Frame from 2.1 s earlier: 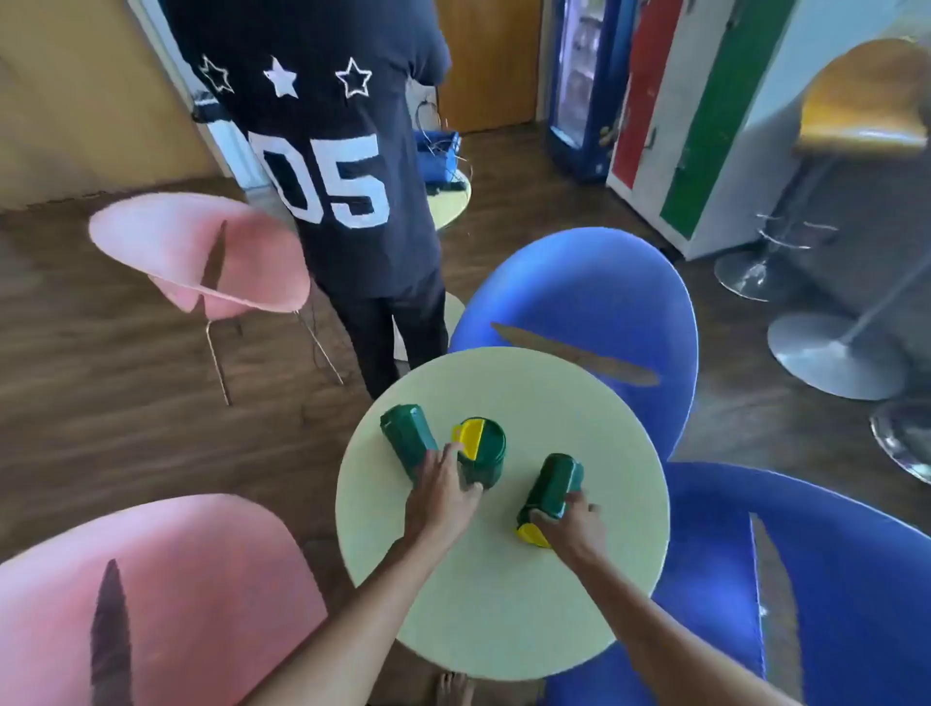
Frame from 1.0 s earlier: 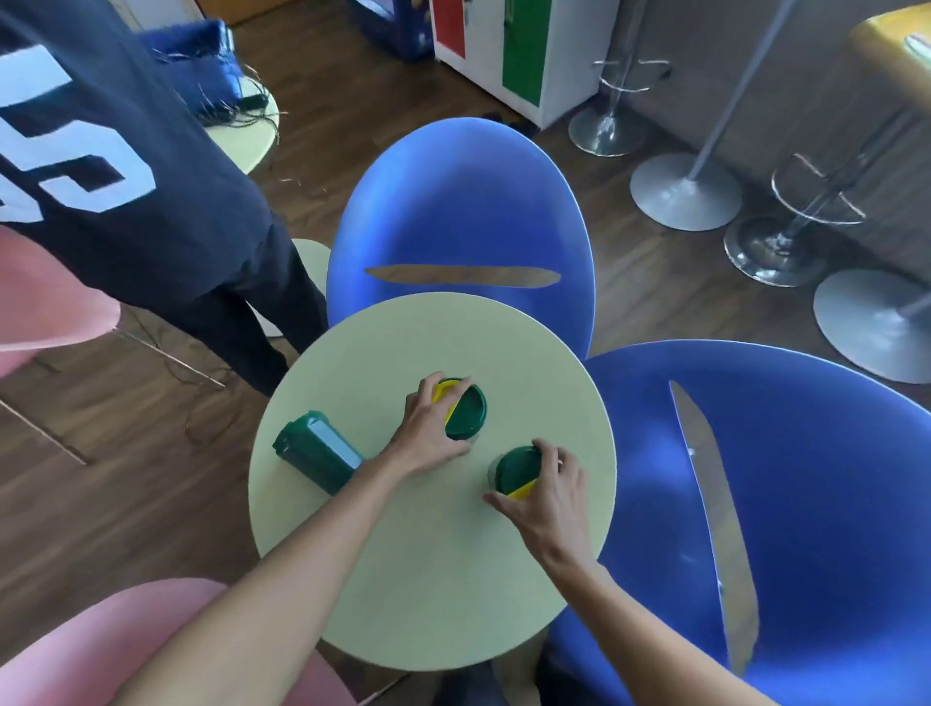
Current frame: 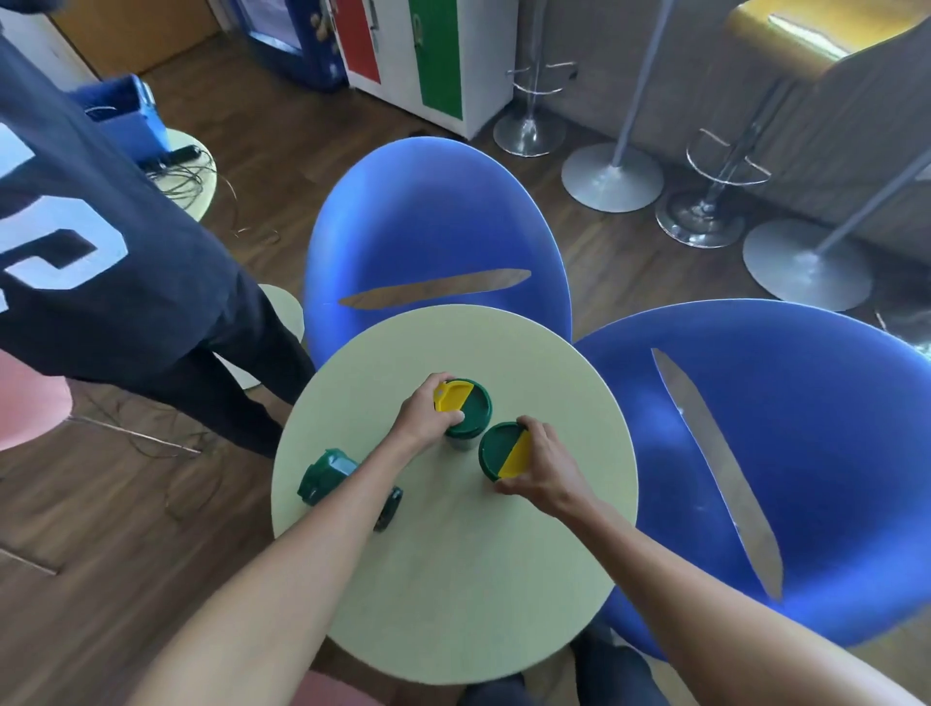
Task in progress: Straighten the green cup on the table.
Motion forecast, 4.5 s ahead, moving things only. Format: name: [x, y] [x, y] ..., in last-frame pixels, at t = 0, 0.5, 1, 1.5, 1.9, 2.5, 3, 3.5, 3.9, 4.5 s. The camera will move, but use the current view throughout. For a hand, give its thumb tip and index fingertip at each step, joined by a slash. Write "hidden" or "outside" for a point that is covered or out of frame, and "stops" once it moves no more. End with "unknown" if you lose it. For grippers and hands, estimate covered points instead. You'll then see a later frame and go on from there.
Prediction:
green cup with yellow lid flap: [337, 482] [337, 482] [357, 491] [369, 488] [416, 475] [425, 467] [433, 459] [436, 457] [434, 459] [449, 470]
left hand: [461, 416]/[455, 380] [463, 415]/[455, 379] [329, 459]/[282, 487] [369, 466]/[342, 462] [433, 516]/[392, 443] [449, 501]/[401, 442] [459, 492]/[410, 434] [463, 490]/[414, 432] [462, 478]/[408, 428] [585, 430]/[591, 430]
right hand: [492, 485]/[519, 419] [493, 486]/[514, 419] [495, 487]/[516, 421] [496, 487]/[515, 420] [491, 486]/[515, 422] [462, 401]/[476, 378] [486, 398]/[487, 383] [494, 390]/[487, 374] [499, 407]/[507, 391] [654, 444]/[642, 429]

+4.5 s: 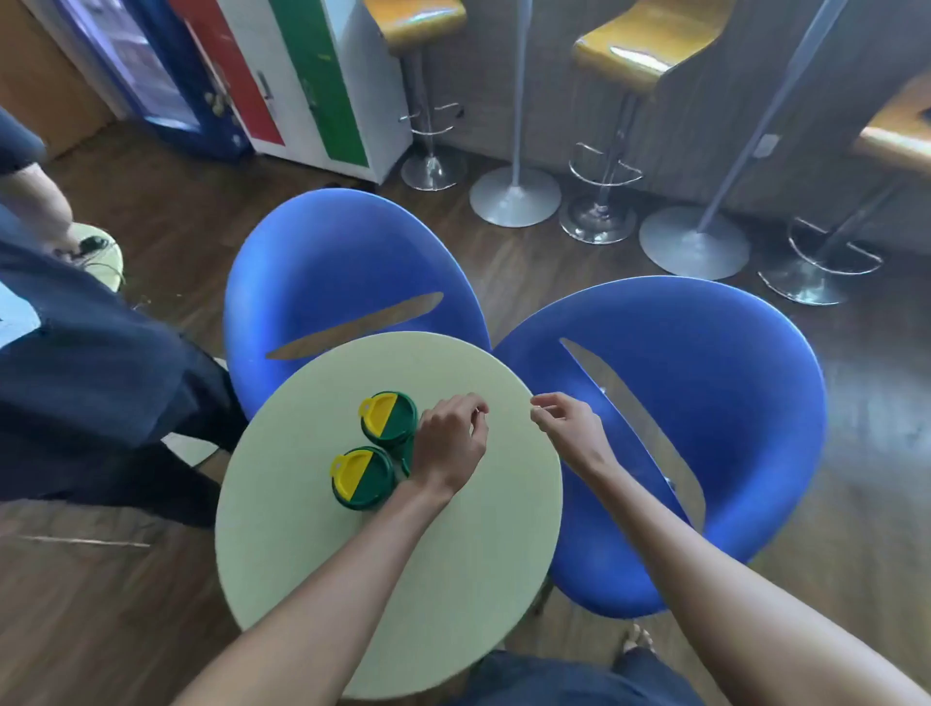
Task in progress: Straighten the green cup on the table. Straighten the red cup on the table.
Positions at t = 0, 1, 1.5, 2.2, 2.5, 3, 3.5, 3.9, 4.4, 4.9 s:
left hand: [478, 416]/[485, 415] outside outside outside outside outside outside outside outside outside
right hand: [537, 414]/[529, 405] outside outside outside outside outside outside outside outside outside

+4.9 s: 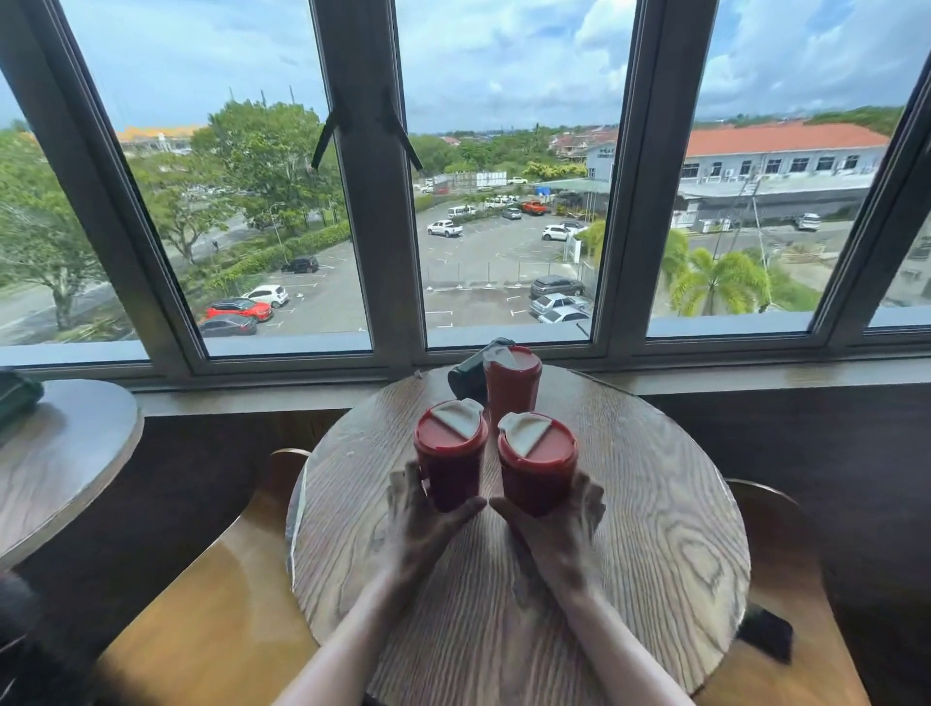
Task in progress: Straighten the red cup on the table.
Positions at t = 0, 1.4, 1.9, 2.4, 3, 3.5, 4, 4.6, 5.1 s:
red cup with white lid flap: [512, 381] [512, 381] [512, 381] [512, 381] [512, 381] [511, 386] [521, 393] [527, 400] [528, 397]
left hand: [483, 502]/[435, 464] [467, 510]/[433, 456] [480, 515]/[446, 463] [482, 515]/[458, 466] [417, 446]/[427, 420] unknown
right hand: [489, 508]/[561, 464] [512, 509]/[560, 459] [523, 513]/[554, 465] [522, 513]/[552, 463] [583, 413]/[578, 404] [493, 387]/[486, 347] [490, 384]/[508, 351] [481, 378]/[525, 376] [490, 374]/[527, 381]

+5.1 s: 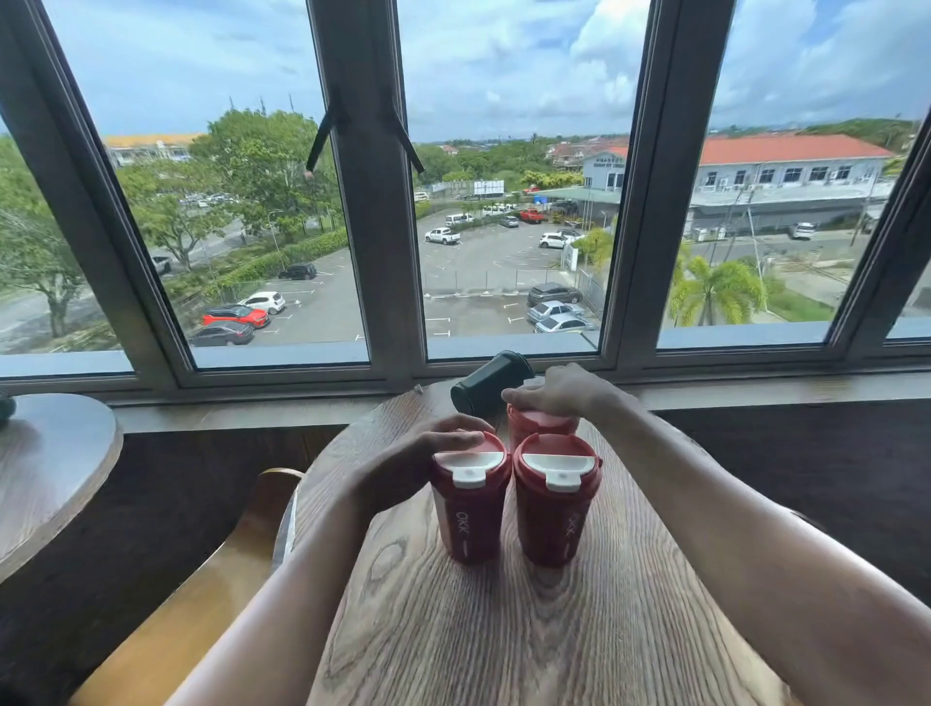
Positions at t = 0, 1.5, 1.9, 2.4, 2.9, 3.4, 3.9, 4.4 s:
red cup with white lid flap: [541, 418] [539, 415] [540, 415] [539, 414] [540, 414] [539, 415] [516, 427] hidden
green cup with yellow lid flap: [489, 383] [472, 392] [461, 401] [461, 405] [466, 411] stops
left hand: [483, 443]/[494, 438] [484, 438]/[455, 391] [466, 416]/[434, 376] [461, 392]/[484, 368] [464, 404]/[462, 386] [473, 404]/[470, 388] [368, 392]/[372, 395] outside/[6, 538]
right hand: [500, 392]/[538, 399] [515, 396]/[521, 390] [515, 395]/[523, 391] [512, 397]/[520, 393] [515, 389]/[520, 388] [522, 391]/[530, 390] [444, 355]/[444, 349] [61, 472]/[54, 478]

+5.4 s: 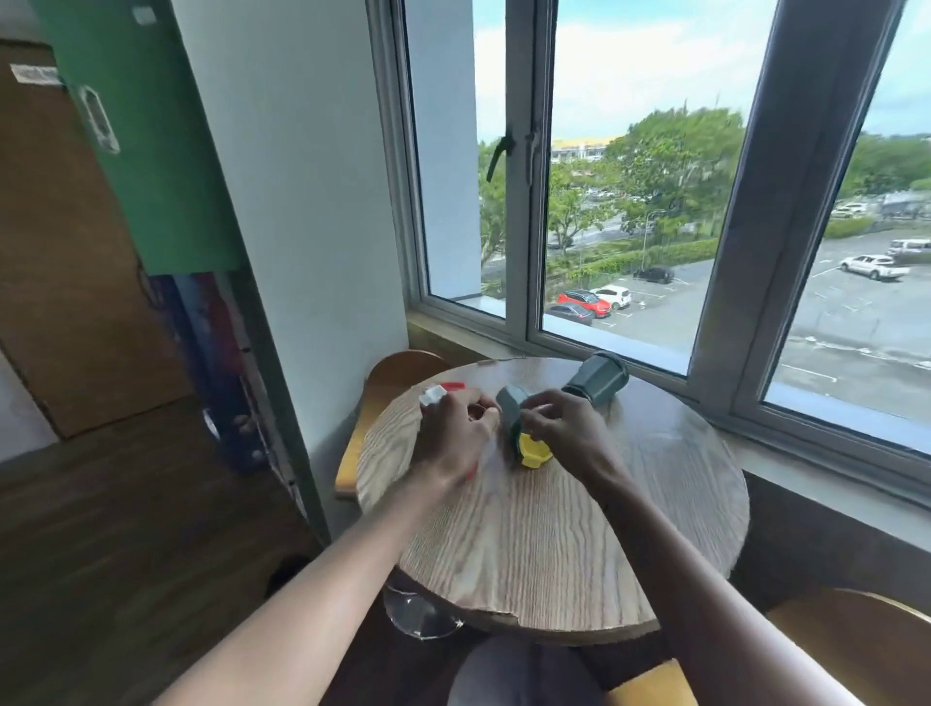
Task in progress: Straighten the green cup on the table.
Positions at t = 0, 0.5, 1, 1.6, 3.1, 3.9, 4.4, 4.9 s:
red cup with white lid flap: [442, 396] [442, 396] [442, 396] [459, 426] [503, 416] stops
green cup with yellow lid flap: [522, 426] [522, 426] [534, 415] [532, 413] [549, 376] [545, 377] [537, 371] [519, 363]
left hand: [493, 408]/[497, 409] [442, 364]/[448, 365] [427, 390]/[468, 394] [435, 448]/[479, 417] [487, 456]/[502, 413] stops
right hand: [519, 418]/[518, 414] [500, 400]/[511, 396] [499, 411]/[555, 405] [488, 419]/[558, 416] [530, 395]/[553, 360] [543, 363]/[560, 361] [533, 367]/[565, 360] [529, 362]/[550, 353]

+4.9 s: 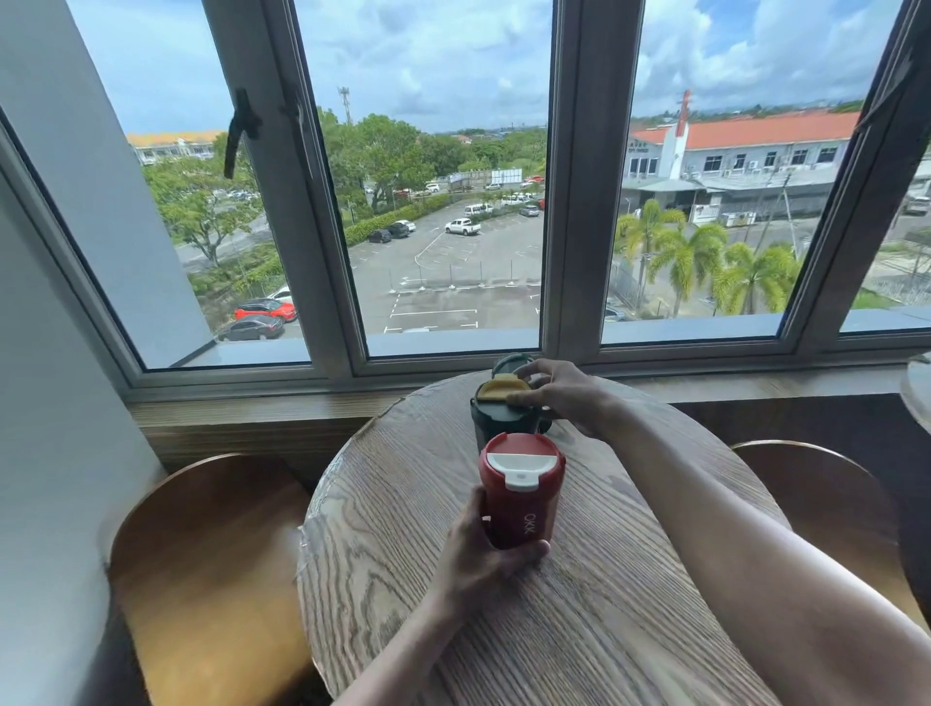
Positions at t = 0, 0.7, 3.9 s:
green cup with yellow lid flap: [505, 412] [495, 422] [468, 433]
green cup with yellow lid flap: [516, 365] [516, 365] [544, 423]
left hand: [548, 552]/[510, 485] [465, 496]/[455, 468] [482, 495]/[472, 447]
right hand: [508, 404]/[511, 382] [541, 378]/[539, 391] [548, 492]/[555, 437]

